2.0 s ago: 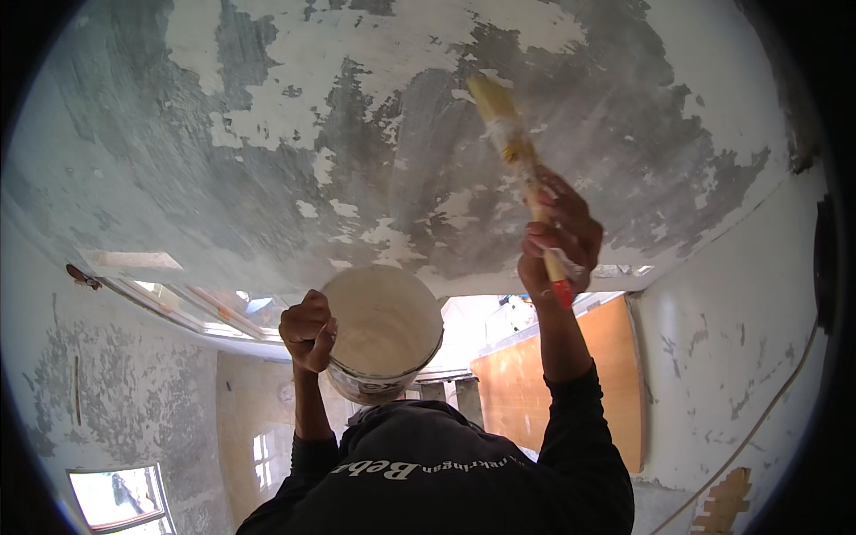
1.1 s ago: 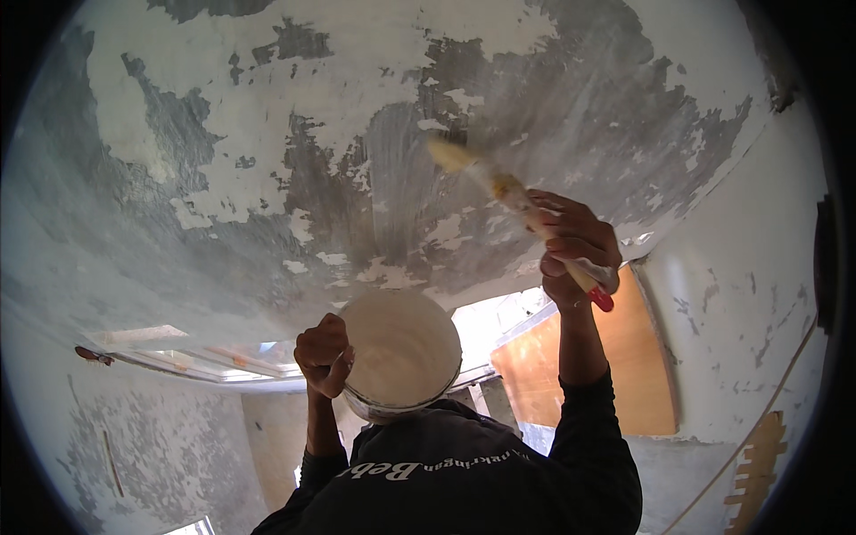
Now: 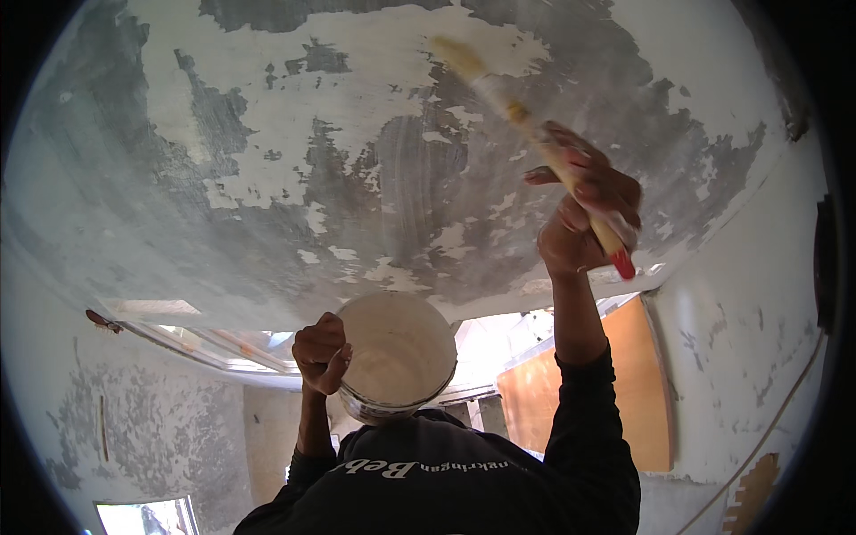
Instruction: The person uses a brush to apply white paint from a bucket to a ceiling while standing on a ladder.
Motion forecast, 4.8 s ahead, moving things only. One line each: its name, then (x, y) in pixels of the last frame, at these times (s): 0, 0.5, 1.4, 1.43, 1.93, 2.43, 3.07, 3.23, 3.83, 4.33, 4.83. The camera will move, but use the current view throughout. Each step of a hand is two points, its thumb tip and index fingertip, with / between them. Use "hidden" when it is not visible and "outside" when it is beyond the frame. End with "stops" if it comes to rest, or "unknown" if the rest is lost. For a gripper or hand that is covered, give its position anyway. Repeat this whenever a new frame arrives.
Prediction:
white plastic paint bucket: (395, 356) (379, 347) (372, 361) (371, 361) (364, 363) (355, 368) (354, 390) (356, 391) (347, 391) (342, 377) (343, 368)
paintbrush with red-tipped wooden handle: (538, 139) (412, 289) (393, 262) (390, 274) (377, 222) (377, 274) (375, 224) (363, 256) (347, 263) (340, 279) (352, 228)
left hand: (345, 347)/(338, 365) (332, 346)/(324, 358) (329, 362)/(327, 375) (329, 362)/(327, 375) (332, 364)/(322, 381) (327, 374)/(322, 392) (331, 398)/(325, 417) (332, 401)/(326, 420) (330, 396)/(321, 421) (326, 386)/(318, 413) (323, 379)/(316, 405)
right hand: (526, 200)/(556, 183) (427, 322)/(423, 311) (407, 305)/(406, 304) (403, 314)/(402, 312) (385, 238)/(386, 221) (387, 311)/(378, 313) (381, 258)/(381, 248) (374, 299)/(366, 300) (353, 269)/(350, 259) (351, 312)/(342, 304) (359, 249)/(358, 235)

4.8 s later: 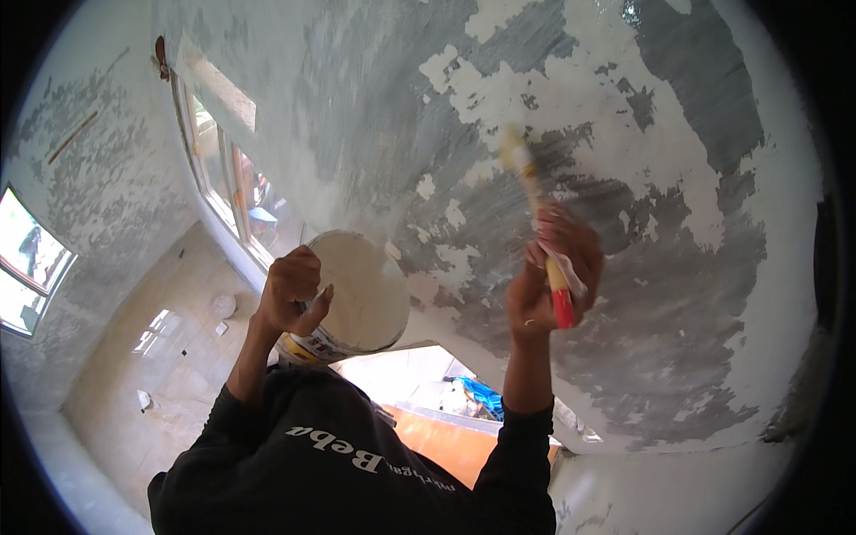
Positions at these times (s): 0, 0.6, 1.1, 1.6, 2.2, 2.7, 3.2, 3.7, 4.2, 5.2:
white plastic paint bucket: (352, 297) (332, 307) (332, 297) (319, 288) (320, 276) (306, 281) (307, 285) (286, 295) (294, 320) (289, 330)
paintbrush with red-tipped wooden handle: (539, 214) (410, 245) (456, 215) (388, 247) (411, 246) (400, 271) (404, 257) (386, 295) (347, 327) (296, 344)
left hand: (323, 288)/(295, 303) (311, 300)/(284, 314) (310, 292)/(284, 308) (299, 282)/(278, 295) (287, 262)/(266, 277) (273, 259)/(250, 274) (275, 261)/(249, 276) (260, 280)/(234, 294) (275, 326)/(249, 337) (278, 343)/(256, 354)
right hand: (526, 233)/(536, 223) (408, 251)/(410, 243) (427, 254)/(425, 244) (385, 254)/(384, 241) (388, 278)/(388, 275) (395, 276)/(401, 265) (380, 286)/(381, 283) (380, 307)/(386, 304) (359, 328)/(355, 322) (287, 344)/(287, 346)

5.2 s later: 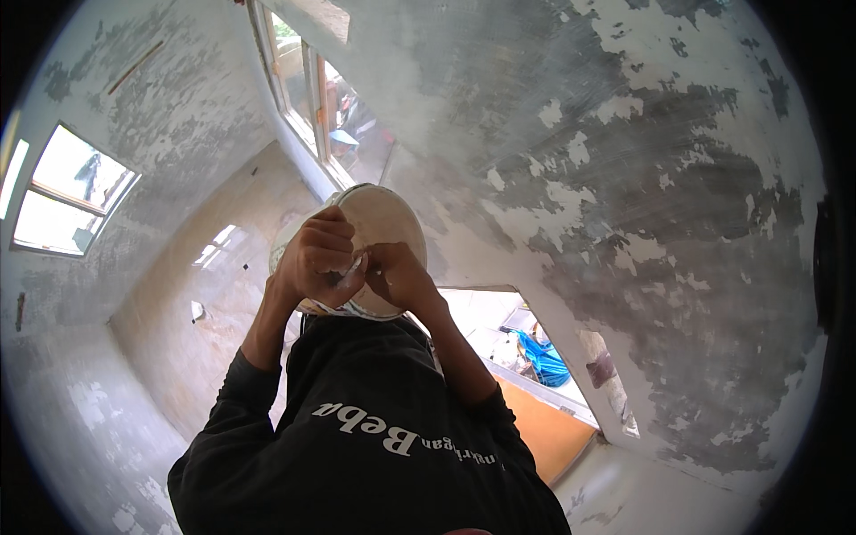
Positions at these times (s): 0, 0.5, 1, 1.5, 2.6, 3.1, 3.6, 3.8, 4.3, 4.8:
white plastic paint bucket: (368, 247) (353, 252) (336, 246) (357, 253) (337, 232) (323, 224) (302, 228) (298, 232) (297, 237) (295, 244)
paintbrush with red-tipped wooden handle: (370, 265) (365, 266) (389, 240) (393, 265) (403, 232) (429, 184) (450, 140) (428, 164) (401, 187) (429, 124)
left hand: (353, 261)/(325, 270) (350, 269)/(322, 277) (318, 254)/(291, 269) (340, 250)/(312, 269) (312, 227)/(299, 255) (293, 221)/(285, 247) (277, 233)/(261, 257) (271, 235)/(253, 261) (270, 239)/(253, 266) (269, 244)/(257, 270)
right hand: (361, 264)/(360, 266) (359, 271)/(357, 269) (431, 229)/(420, 228) (395, 256)/(398, 257) (423, 270)/(415, 262) (414, 203)/(402, 214) (431, 153)/(421, 170) (412, 171)/(403, 185) (392, 186)/(384, 195) (410, 134)/(396, 155)

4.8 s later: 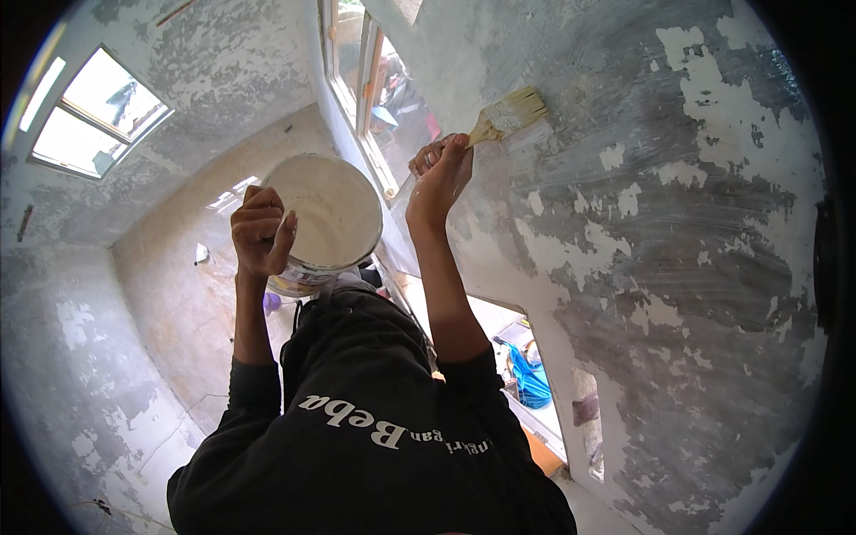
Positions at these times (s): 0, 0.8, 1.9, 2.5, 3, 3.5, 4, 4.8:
white plastic paint bucket: (320, 222) (315, 219) (349, 211) (344, 211) (348, 209) (360, 213) (361, 214) (371, 217)
paintbrush with red-tipped wooden handle: (484, 130) (442, 162) (474, 181) (460, 188) (473, 192) (533, 189) (460, 213) (478, 204)
left hand: (292, 216)/(274, 240) (295, 214)/(270, 240) (322, 204)/(299, 226) (315, 202)/(298, 228) (322, 205)/(295, 226) (332, 205)/(304, 226) (339, 203)/(318, 225) (347, 207)/(317, 224)
right hand: (462, 135)/(443, 153) (436, 156)/(424, 166) (467, 182)/(448, 194) (451, 192)/(434, 204) (466, 194)/(452, 206) (517, 198)/(490, 214) (450, 217)/(437, 227) (465, 211)/(450, 222)

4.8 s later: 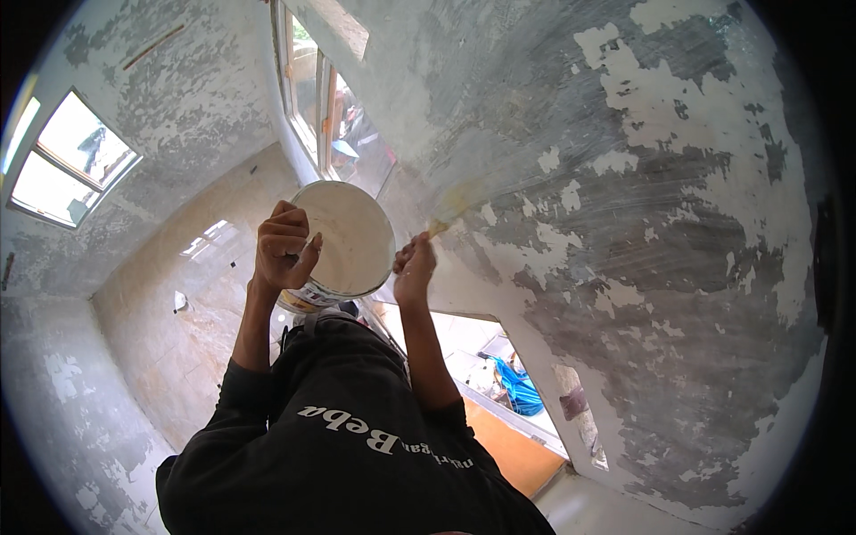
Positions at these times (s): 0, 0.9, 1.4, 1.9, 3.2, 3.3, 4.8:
white plastic paint bucket: (338, 246) (342, 243) (346, 238) (349, 237) (346, 221) (345, 221) (342, 202)
paintbrush with red-tipped wooden handle: (439, 225) (474, 225) (449, 231) (464, 228) (441, 229) (445, 227) (413, 197)
left hand: (316, 239)/(291, 257) (320, 234)/(303, 254) (326, 232)/(307, 249) (331, 231)/(306, 247) (321, 193)/(305, 225) (321, 193)/(305, 225) (318, 184)/(302, 211)
right hand: (427, 232)/(415, 245) (456, 233)/(439, 247) (442, 239)/(427, 251) (447, 238)/(430, 251) (439, 235)/(423, 246) (441, 234)/(424, 246) (409, 205)/(391, 216)

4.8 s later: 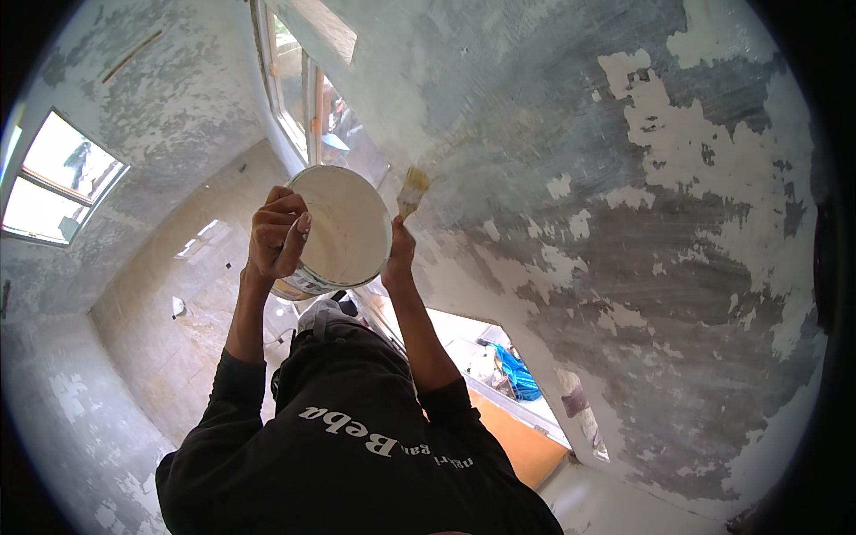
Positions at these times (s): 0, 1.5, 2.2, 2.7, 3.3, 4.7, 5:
white plastic paint bucket: (334, 231) (372, 284) (361, 289) (310, 263) (300, 248) (328, 239) (335, 225)
paintbrush with red-tipped wooden handle: (407, 205) (418, 254) (424, 280) (394, 210) (377, 198) (401, 235) (397, 251)
left hand: (308, 215)/(294, 243) (357, 272)/(351, 275) (322, 269)/(329, 252) (267, 256)/(271, 242) (265, 254)/(264, 241) (292, 236)/(293, 220) (299, 220)/(300, 203)
right hand: (403, 214)/(386, 225) (403, 287)/(399, 279) (422, 290)/(410, 299) (387, 223)/(381, 228) (376, 205)/(362, 215) (399, 243)/(382, 252) (398, 251)/(384, 258)

